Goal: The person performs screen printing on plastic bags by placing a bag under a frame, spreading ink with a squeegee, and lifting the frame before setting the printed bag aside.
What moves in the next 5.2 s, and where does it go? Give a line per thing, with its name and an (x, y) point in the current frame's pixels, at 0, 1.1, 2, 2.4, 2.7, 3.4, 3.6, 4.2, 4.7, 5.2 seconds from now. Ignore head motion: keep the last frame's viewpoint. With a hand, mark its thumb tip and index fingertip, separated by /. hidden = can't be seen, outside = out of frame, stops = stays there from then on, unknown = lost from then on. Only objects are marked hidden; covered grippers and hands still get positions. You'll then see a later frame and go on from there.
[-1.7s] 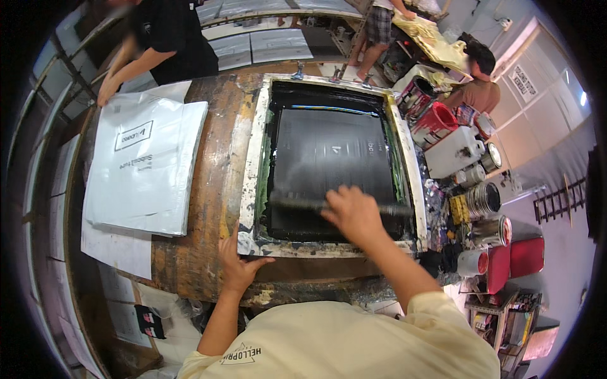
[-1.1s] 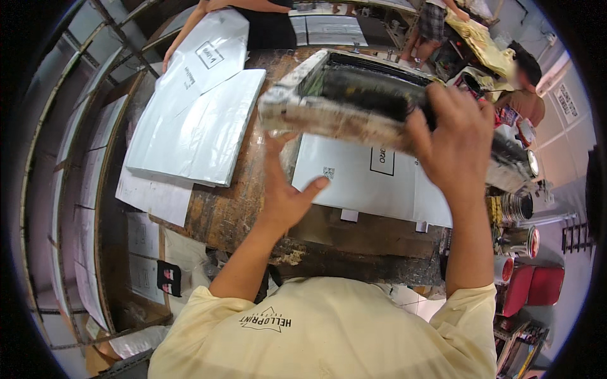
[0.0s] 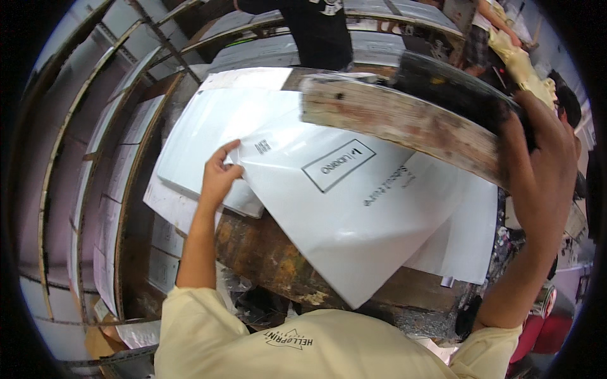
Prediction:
wooden screen printing frame: (417, 118) (420, 188) (415, 186) (420, 187) (429, 191) (437, 124) (434, 115) (434, 132) (456, 152) (419, 186)
black squeegee: (479, 98) (407, 265) (435, 133) (413, 254) (426, 253) (489, 101) (488, 93) (488, 113) (496, 150) (403, 265)
white plastic bag: (353, 194) (254, 144) (254, 144) (254, 144) (254, 144) (254, 144) hidden hidden hidden hidden
white plastic bag: (465, 232) hidden hidden hidden hidden (423, 206) (426, 206) (302, 174) (252, 141) (252, 141)
left hand: (239, 167)/(237, 142) (336, 264)/(323, 221) (342, 275)/(314, 225) (342, 264)/(316, 222) (346, 247)/(318, 204) (386, 256)/(364, 217) (380, 220)/(373, 197) (209, 140)/(211, 126) (291, 157)/(270, 101) (336, 265)/(322, 227)
right hand: (505, 113)/(519, 95) (394, 276)/(403, 261) (423, 134)/(430, 128) (396, 260)/(410, 249) (417, 264)/(430, 250) (499, 110)/(517, 102) (501, 102)/(512, 95) (511, 135)/(526, 115) (486, 164)/(517, 118) (390, 277)/(398, 259)

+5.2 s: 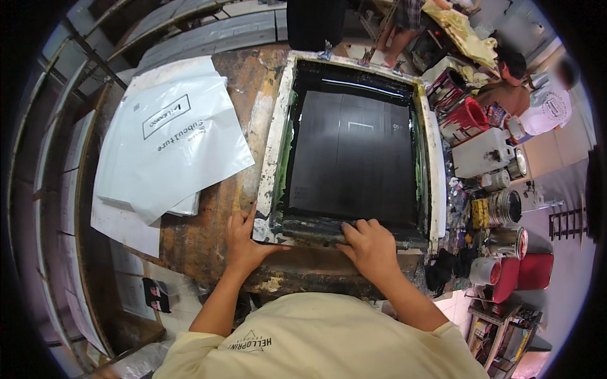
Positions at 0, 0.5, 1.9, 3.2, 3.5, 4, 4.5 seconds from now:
wooden screen printing frame: (353, 150) (352, 148) (383, 129) (365, 66) (355, 73) (381, 77) (364, 154)
black squeegee: (353, 233) (361, 105) (422, 111) (420, 40) (412, 38) (423, 46) (373, 216)
white plastic bag: (358, 197) (358, 197) (358, 197) (318, 164) (247, 163) (188, 145) (188, 145)
white plastic bag: hidden hidden hidden (424, 208) (424, 208) (361, 172) hidden
left hand: (285, 246)/(261, 210) (286, 255)/(255, 209) (316, 227)/(274, 179) (196, 163)/(190, 140) (143, 148)/(145, 127) (322, 254)/(323, 215) (285, 235)/(256, 195)
right hand: (342, 247)/(346, 228) (346, 110)/(354, 101) (401, 111)/(430, 109) (428, 39)/(439, 31) (435, 48)/(451, 43) (440, 32)/(453, 55) (352, 223)/(359, 201)

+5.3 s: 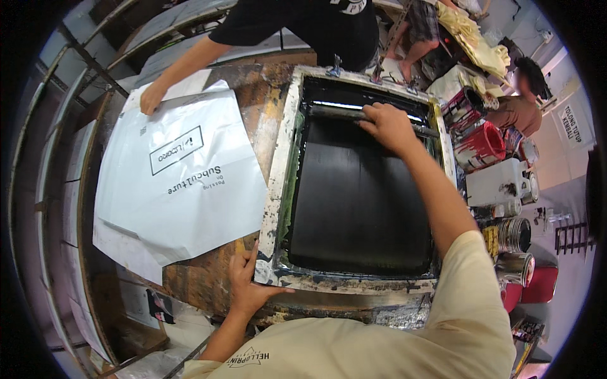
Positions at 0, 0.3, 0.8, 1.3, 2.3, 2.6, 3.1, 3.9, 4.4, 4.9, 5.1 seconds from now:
wooden screen printing frame: (362, 178) (363, 177) (370, 185) (397, 207) (362, 124) (376, 141) (385, 204) (361, 183) (361, 183) (370, 186) (383, 204)
black squeegee: (375, 119) (378, 116) (372, 268) (451, 187) (456, 83) (459, 107) (402, 238) (371, 142) (375, 123) (373, 266) (389, 273)
white plastic bag: hidden hidden hidden (374, 287) (295, 203) (207, 198) (172, 179) stops
left hand: (292, 291)/(257, 241) (297, 292)/(255, 244) (295, 280)/(260, 239) (325, 277)/(287, 229) (163, 183)/(162, 170) (123, 169)/(126, 146) (283, 266)/(242, 197) (287, 292)/(257, 243) (292, 287)/(253, 245) (289, 276)/(257, 240) (277, 264)/(236, 228)
right hand: (361, 125)/(366, 115) (363, 119)/(370, 110) (352, 276)/(367, 265) (447, 193)/(472, 172) (482, 108)/(491, 71) (491, 129)/(501, 117) (384, 251)/(404, 223) (356, 151)/(362, 137) (357, 125)/(368, 118) (352, 274)/(366, 262) (371, 282)/(387, 264)

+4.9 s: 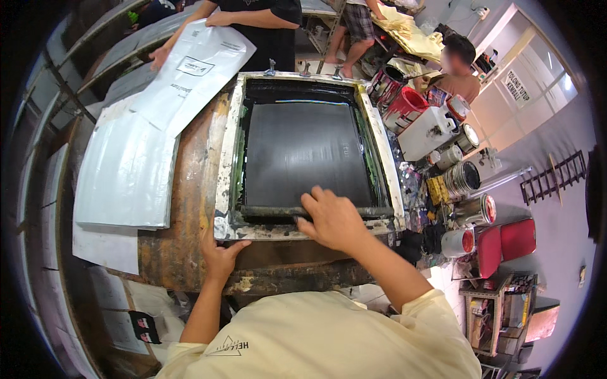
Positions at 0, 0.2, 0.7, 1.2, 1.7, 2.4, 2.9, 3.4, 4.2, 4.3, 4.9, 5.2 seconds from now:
wooden screen printing frame: (305, 152) (305, 144) (287, 86) (288, 89) (279, 88) (305, 89) (305, 153) (300, 156) (297, 150) (297, 150) (300, 132) (295, 86)
black squeegee: (318, 211) (320, 194) (322, 52) (322, 60) (319, 59) (336, 53) (324, 205) (307, 181) (312, 152) (313, 163) (329, 116) (329, 51)
white plastic bag: hidden hidden (307, 169) (310, 169) (214, 188) (143, 174) (143, 174) (143, 174) (143, 174) (143, 174) (143, 174) hidden
white plastic bag: hidden hidden hidden hidden (303, 165) (306, 166) hidden hidden hidden hidden (299, 200) (308, 167)
left hand: (249, 241)/(218, 213) (233, 217)/(197, 192) (285, 248)/(248, 217) (246, 185)/(235, 161) (115, 182)/(116, 159) (299, 252)/(296, 215) (244, 238)/(219, 206) (250, 257)/(222, 221) (255, 250)/(217, 215) (255, 248)/(217, 214) (241, 196)/(194, 157) (282, 243)/(248, 212)
right hand: (301, 223)/(310, 208) (308, 207)/(316, 186) (316, 57)/(337, 46) (315, 53)/(334, 44) (330, 63)/(345, 49) (316, 42)/(346, 62) (307, 215)/(313, 198) (301, 193)/(297, 172) (299, 159)/(307, 150) (300, 171)/(307, 160) (316, 124)/(332, 105) (315, 49)/(341, 49)

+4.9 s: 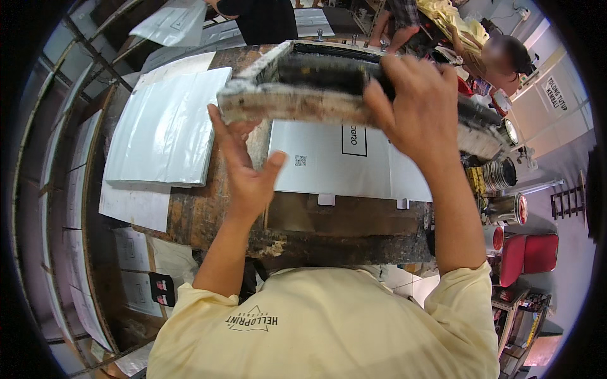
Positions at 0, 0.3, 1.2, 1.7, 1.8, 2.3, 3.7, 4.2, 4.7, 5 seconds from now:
wooden screen printing frame: (356, 93) (355, 47) (322, 39) (335, 39) (349, 49) (347, 122) (352, 125) (351, 83) (335, 39) (327, 14)
black squeegee: (384, 81) (388, 19) (370, 10) (376, 14) (387, 24) (356, 194) (357, 185) (380, 64) (369, 7) (369, 8)
white plastic bag: (349, 159) (354, 137) (252, 165) (196, 137) (199, 133) (199, 133) (199, 133) (199, 133) hidden hidden
white plastic bag: hidden hidden (339, 122) (339, 122) (339, 122) (339, 122) (339, 122) (339, 122) (351, 128) (350, 108)
left hand: (289, 152)/(242, 112) (319, 211)/(289, 177) (150, 138)/(151, 122) (156, 97)/(146, 69) (208, 112)/(188, 72) (289, 212)/(263, 174) (287, 209)/(260, 178) (311, 188)/(270, 147) (321, 208)/(283, 178) (309, 157)/(302, 133)
right hand: (372, 86)/(387, 71) (376, 14)/(398, 20) (389, 11)/outside (376, 14)/(401, 9) (374, 24)/(400, 5) (344, 206)/(348, 189) (338, 190)/(351, 177) (369, 65)/(388, 57) (381, 13)/(398, 17) outside/(387, 7)

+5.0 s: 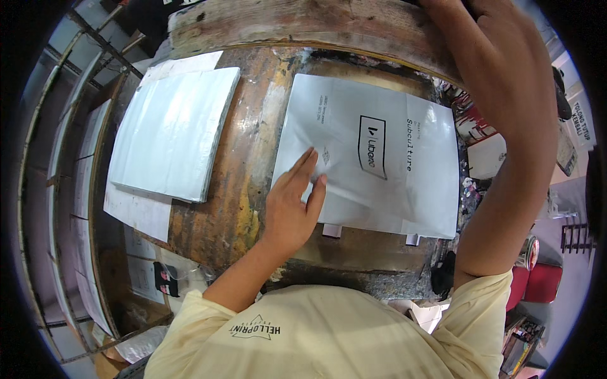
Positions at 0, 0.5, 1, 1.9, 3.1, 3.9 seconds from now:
wooden screen printing frame: (346, 27) (350, 63) (345, 73) (373, 152) (365, 147) (379, 133)
black squeegee: (410, 19) (406, 17) (409, 38) (374, 214) (375, 125) (431, 108)
white plastic bag: (368, 156) (280, 165) (200, 144) (189, 145) stops
left hand: (316, 189)/(311, 161) (181, 152)/(179, 126) (177, 124)/(165, 96) (285, 231)/(263, 194) (288, 243)/(257, 197) (309, 220)/(269, 170)
right hand: outside/(440, 25) (450, 36)/(465, 13) (427, 51)/(451, 35) (356, 225)/(366, 210) (358, 131)/(367, 122) (410, 108)/(441, 105)

